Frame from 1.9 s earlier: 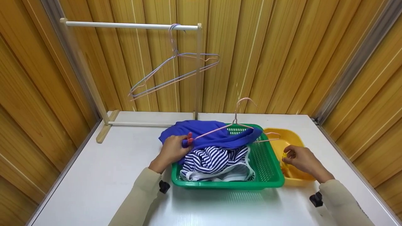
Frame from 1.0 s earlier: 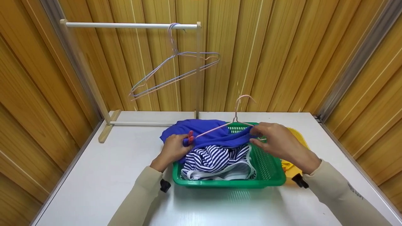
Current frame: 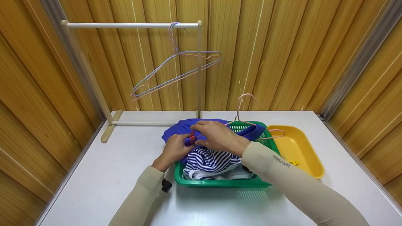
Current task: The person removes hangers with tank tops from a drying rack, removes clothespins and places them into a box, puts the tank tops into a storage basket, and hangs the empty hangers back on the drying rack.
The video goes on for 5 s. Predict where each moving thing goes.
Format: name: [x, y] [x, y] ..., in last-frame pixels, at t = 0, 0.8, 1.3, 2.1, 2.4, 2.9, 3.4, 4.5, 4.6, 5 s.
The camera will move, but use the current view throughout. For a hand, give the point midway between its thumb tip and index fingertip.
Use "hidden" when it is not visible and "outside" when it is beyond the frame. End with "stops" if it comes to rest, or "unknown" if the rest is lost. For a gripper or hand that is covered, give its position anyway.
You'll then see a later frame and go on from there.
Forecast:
red clothespin: [193, 136] [192, 137] [196, 135] [202, 131] [222, 125] [274, 122] [299, 136] [283, 155] stops
blue tank top: [207, 127] [209, 125] [211, 125] [198, 131] [206, 132] [210, 133] stops
right hand: [196, 137] [194, 139] [196, 140] [203, 133] [224, 127] [277, 124] [300, 137] [294, 144] [292, 142] [278, 132]

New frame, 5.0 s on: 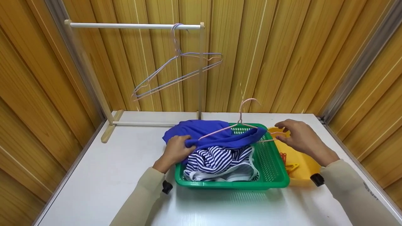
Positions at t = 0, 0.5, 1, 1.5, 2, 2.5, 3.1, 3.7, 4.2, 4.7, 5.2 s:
left hand: [197, 147] [197, 147] [196, 147] [190, 146] [186, 146] [186, 147] [185, 147] stops
right hand: [279, 134] [261, 132] [260, 132] [260, 131] [263, 130] [273, 132] [278, 132] [283, 132] [283, 132] [285, 137] [282, 136]

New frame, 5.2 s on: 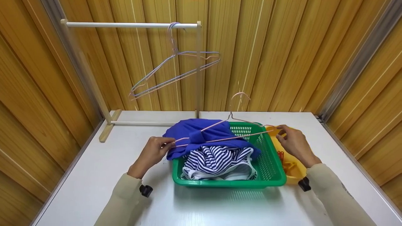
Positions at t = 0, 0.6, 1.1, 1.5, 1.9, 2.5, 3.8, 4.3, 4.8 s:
pink wire hanger: [229, 128] [229, 129] [229, 130] [230, 129] [230, 130] [231, 130] [225, 128] [224, 128] [212, 121]
left hand: [179, 145] [180, 145] [189, 137] [199, 138] [196, 139] [188, 134] [181, 137] [187, 138] [176, 135]
right hand: [280, 135] [274, 132] [275, 134] [275, 134] [275, 133] [276, 134] [270, 135] [271, 135] [269, 145]

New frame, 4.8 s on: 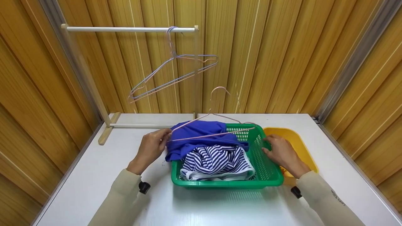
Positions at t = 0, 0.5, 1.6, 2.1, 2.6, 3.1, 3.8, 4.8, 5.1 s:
pink wire hanger: [210, 123] [202, 119] [174, 105] [159, 102] [149, 98] [146, 95] [153, 81] [176, 67] [178, 66]
left hand: [175, 136] [166, 134] [139, 126] [126, 126] [116, 125] [111, 123] [122, 109] [148, 92] [153, 90]

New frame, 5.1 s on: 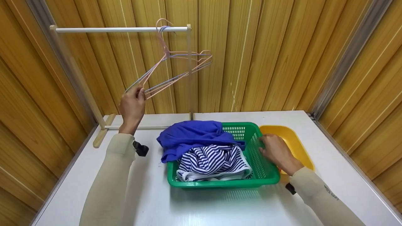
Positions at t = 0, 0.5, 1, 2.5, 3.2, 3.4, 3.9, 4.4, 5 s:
blue tank top: [195, 136] [195, 136] [195, 136] [197, 135] [196, 121] [202, 118] [211, 126] [208, 140] [205, 143]
left hand: [147, 91] [148, 95] [163, 105] [176, 135] [192, 106] [201, 100] [216, 100] [223, 146] [222, 166]

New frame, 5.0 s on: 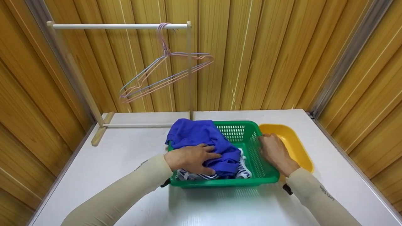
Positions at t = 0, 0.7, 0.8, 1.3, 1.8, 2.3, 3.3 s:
blue tank top: [204, 141] [206, 144] [206, 144] [205, 144] [205, 144] [210, 144] [213, 149]
left hand: [222, 165] [192, 133] [188, 133] [181, 131] [180, 125] [201, 125] [199, 163]

